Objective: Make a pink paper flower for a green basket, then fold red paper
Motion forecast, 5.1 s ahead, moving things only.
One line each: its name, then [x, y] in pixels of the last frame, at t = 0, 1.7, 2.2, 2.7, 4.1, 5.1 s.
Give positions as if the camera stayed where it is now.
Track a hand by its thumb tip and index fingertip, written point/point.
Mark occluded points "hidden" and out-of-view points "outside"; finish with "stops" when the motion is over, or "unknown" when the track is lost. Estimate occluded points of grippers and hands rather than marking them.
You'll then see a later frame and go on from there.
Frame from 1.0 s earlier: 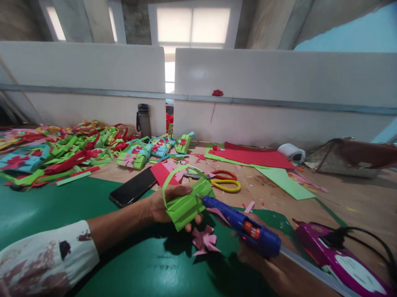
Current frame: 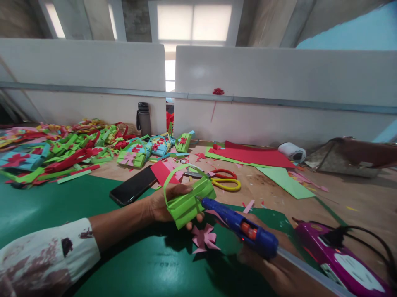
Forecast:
blue hot glue gun: [242, 228] hidden hidden [240, 231] [242, 231] [267, 204]

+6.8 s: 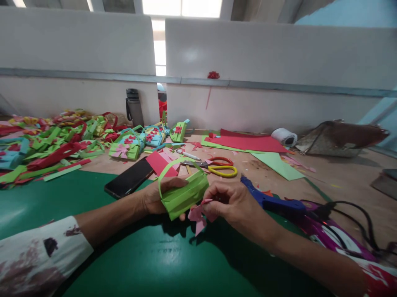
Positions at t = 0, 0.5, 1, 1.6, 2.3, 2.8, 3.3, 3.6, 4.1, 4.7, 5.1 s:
green paper basket: [184, 195] [186, 203] [185, 205] [186, 207] [187, 210] [188, 210] stops
left hand: [187, 181]/[202, 187] [194, 190]/[208, 195] [196, 193]/[211, 195] [201, 197]/[210, 198] [203, 198]/[218, 194] [206, 197]/[219, 198] [206, 198]/[217, 205] [204, 197]/[217, 199] [204, 197]/[216, 201] [206, 197]/[216, 197] [205, 199]/[217, 197]
right hand: [202, 207]/[206, 209] [205, 203]/[206, 207] [205, 202]/[206, 210] [207, 202]/[208, 211] [209, 202]/[207, 204] [205, 201]/[203, 195] [207, 199]/[203, 180] [207, 200]/[203, 183] [211, 197]/[208, 178] [211, 195]/[219, 160] [211, 197]/[215, 161]

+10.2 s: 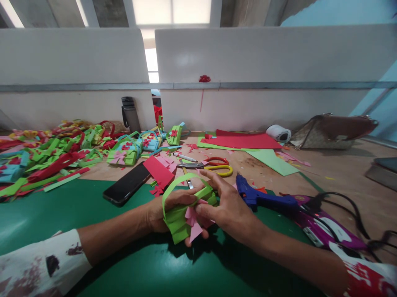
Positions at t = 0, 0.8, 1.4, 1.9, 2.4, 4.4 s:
green paper basket: [187, 214] [187, 214] [198, 194] [195, 183] [197, 185] [113, 160]
pink paper flower: [195, 221] [195, 221] [200, 199] [195, 183] [196, 185] [108, 161]
left hand: [197, 196]/[216, 198] [198, 198]/[217, 192] [182, 172]/[199, 181] [188, 183]/[189, 180] [190, 183]/[190, 181] [100, 152]/[104, 152]
right hand: [202, 208]/[196, 170] [201, 207]/[197, 170] [206, 188]/[208, 162] [217, 167]/[211, 163] [203, 197]/[208, 167] unknown

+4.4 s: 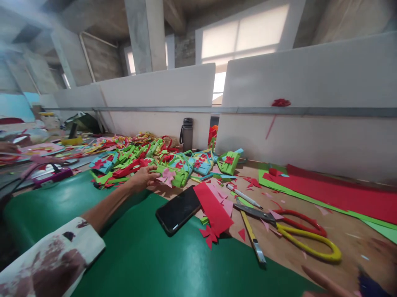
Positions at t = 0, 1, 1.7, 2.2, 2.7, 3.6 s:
large red paper sheet: [335, 195] [335, 195] [335, 195] [343, 195] [335, 203] [264, 238]
left hand: [159, 168]/[161, 167] outside [319, 243]/[315, 232] [315, 235]/[312, 226] [341, 198]/[357, 195] [276, 180]/[269, 187]

